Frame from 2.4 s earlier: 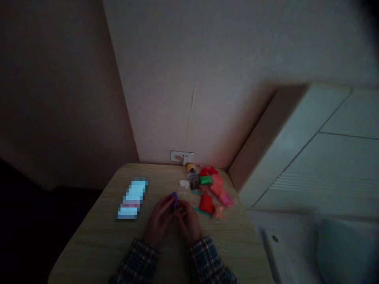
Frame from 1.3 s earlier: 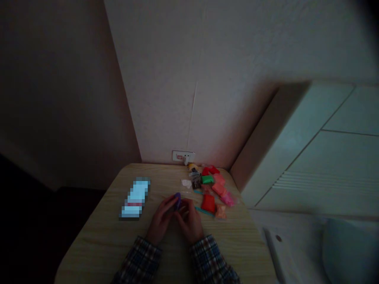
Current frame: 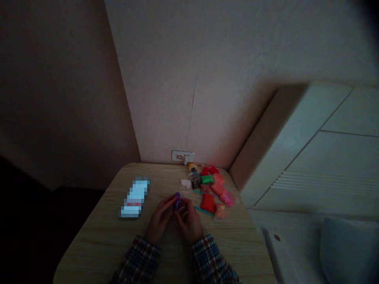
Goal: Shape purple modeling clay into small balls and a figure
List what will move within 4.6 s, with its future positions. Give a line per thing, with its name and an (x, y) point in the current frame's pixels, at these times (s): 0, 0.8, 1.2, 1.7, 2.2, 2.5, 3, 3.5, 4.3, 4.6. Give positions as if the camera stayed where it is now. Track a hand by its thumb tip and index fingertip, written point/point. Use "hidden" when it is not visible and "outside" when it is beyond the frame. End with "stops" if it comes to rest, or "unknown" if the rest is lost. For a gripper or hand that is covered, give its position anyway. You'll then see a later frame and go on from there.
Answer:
left hand: (173, 210)/(177, 198) (174, 210)/(178, 198) (173, 211)/(177, 198) (174, 211)/(177, 198) (175, 214)/(178, 198) (174, 213)/(179, 199) (174, 211)/(180, 201) (173, 212)/(177, 200) (174, 211)/(173, 198) (173, 212)/(173, 206)
right hand: (176, 213)/(179, 200) (177, 214)/(179, 200) (177, 214)/(179, 201) (177, 213)/(179, 201) (175, 213)/(179, 203) (175, 212)/(181, 204) (177, 209)/(178, 207) stops

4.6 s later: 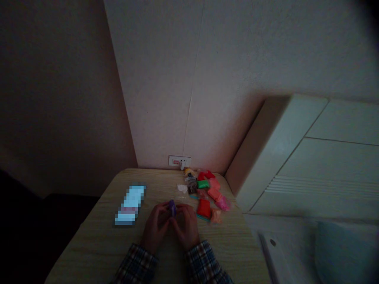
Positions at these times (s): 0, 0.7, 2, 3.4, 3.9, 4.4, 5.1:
left hand: (170, 218)/(169, 212) (168, 218)/(169, 213) (171, 219)/(172, 218) (170, 220)/(172, 220) (169, 221)/(172, 222) (169, 220)/(173, 217) (168, 219)/(171, 220)
right hand: (172, 219)/(174, 213) (172, 219)/(172, 213) (175, 217)/(174, 215) (173, 220)/(173, 217) (176, 220)/(173, 222) (175, 218)/(172, 223) (173, 219)/(171, 224)

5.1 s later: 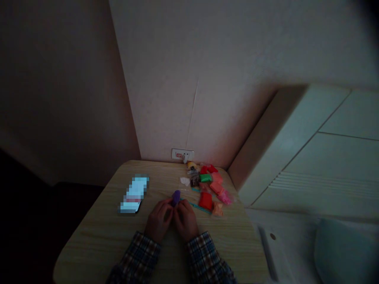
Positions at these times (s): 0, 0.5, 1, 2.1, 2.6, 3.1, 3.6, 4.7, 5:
purple clay in a clear bag: (176, 198) (175, 197) (179, 201) (178, 199) (177, 208) (172, 212) (169, 211) (168, 208) (169, 201)
left hand: (170, 210)/(173, 211) (170, 209)/(173, 210) (170, 210)/(172, 211) (170, 211)/(176, 199) (173, 215)/(179, 200) (170, 215)/(177, 204) (169, 211)/(172, 205) (171, 211)/(171, 204) (169, 206)/(168, 190)
right hand: (175, 210)/(172, 214) (175, 208)/(172, 213) (175, 211)/(171, 217) (180, 207)/(177, 212) (181, 207)/(179, 213) (182, 208)/(179, 214) (178, 210)/(176, 211) (175, 213)/(172, 213) (195, 203)/(193, 197)

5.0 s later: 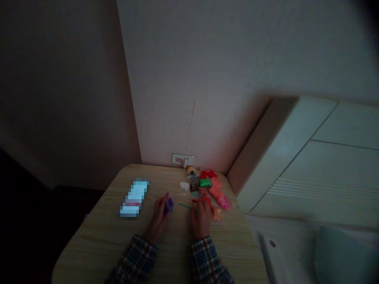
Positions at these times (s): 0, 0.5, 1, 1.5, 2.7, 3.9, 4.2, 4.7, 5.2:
purple clay in a clear bag: (169, 205) (175, 215) (169, 212) (163, 205) (164, 205) (165, 206) (167, 209) (167, 211) (168, 206)
teal plastic clay knife: (196, 195) (196, 195) (196, 195) (196, 195) (196, 195) (186, 203) (183, 205) (193, 201) (186, 201)
thin teal sculpting stick: (187, 207) (187, 207) (187, 207) (187, 207) (190, 205) (169, 198) stops
left hand: (169, 211)/(168, 194) (178, 224)/(180, 203) (168, 218)/(174, 202) (167, 209)/(163, 198) (167, 209)/(163, 200) (168, 211)/(165, 200) (170, 214)/(166, 203) (170, 214)/(167, 208) (170, 209)/(168, 204)
right hand: (195, 207)/(192, 202) (188, 214)/(183, 206) (201, 201)/(199, 194) (202, 213)/(199, 212) (201, 208)/(200, 205) unknown

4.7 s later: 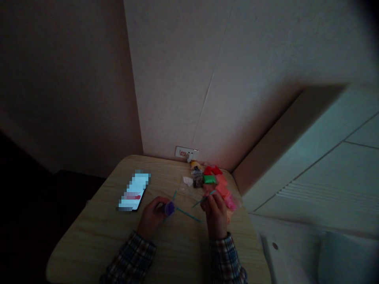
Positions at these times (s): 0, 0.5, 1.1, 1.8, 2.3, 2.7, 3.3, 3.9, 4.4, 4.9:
purple clay in a clear bag: (169, 208) (169, 203) (168, 206) (170, 208) (172, 207) (169, 210) (171, 216) (125, 222) (181, 200) (176, 197)
teal plastic clay knife: (198, 202) (191, 201) (181, 212) (178, 211) (177, 210) (175, 207) (196, 194) (197, 194) (198, 194) (195, 196)
small purple clay ball: hidden hidden hidden hidden hidden hidden (123, 221) (162, 211) (188, 204) (183, 197)
left hand: (172, 211)/(169, 205) (172, 207)/(170, 200) (171, 209)/(169, 200) (172, 213)/(172, 204) (174, 214)/(174, 202) (172, 207)/(170, 204) (174, 209)/(172, 208) (132, 219)/(125, 216) (189, 203)/(185, 197) (185, 201)/(180, 193)
right hand: (209, 195)/(205, 196) (198, 208)/(194, 203) (190, 215)/(185, 220) (188, 222)/(181, 224) (185, 220)/(181, 216) (180, 215)/(177, 213) (201, 201)/(200, 202) (200, 201)/(196, 205) (201, 201)/(197, 205) (199, 201)/(195, 198)

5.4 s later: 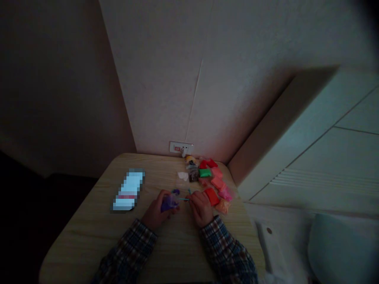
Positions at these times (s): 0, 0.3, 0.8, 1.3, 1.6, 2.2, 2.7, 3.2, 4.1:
purple clay in a clear bag: (168, 204) (170, 206) (171, 203) (171, 204) (170, 206) (168, 207) (168, 208) (170, 207) (160, 199)
teal plastic clay knife: (184, 200) (181, 201) (182, 199) (181, 202) (179, 206) (176, 210) (175, 214) (179, 214) (186, 193)
left hand: (177, 209)/(172, 199) (177, 213)/(174, 199) (174, 209)/(175, 197) (174, 209)/(175, 200) (173, 211)/(174, 201) (170, 210)/(173, 202) (170, 212)/(172, 201) (173, 207)/(172, 199) (165, 197)/(164, 194)
right hand: (190, 200)/(184, 201) (189, 201)/(184, 201) (187, 201)/(184, 204) (184, 203)/(184, 212) (182, 206)/(183, 215) (176, 211)/(177, 220) (178, 214)/(178, 223) (182, 214)/(181, 220) (188, 198)/(186, 201)

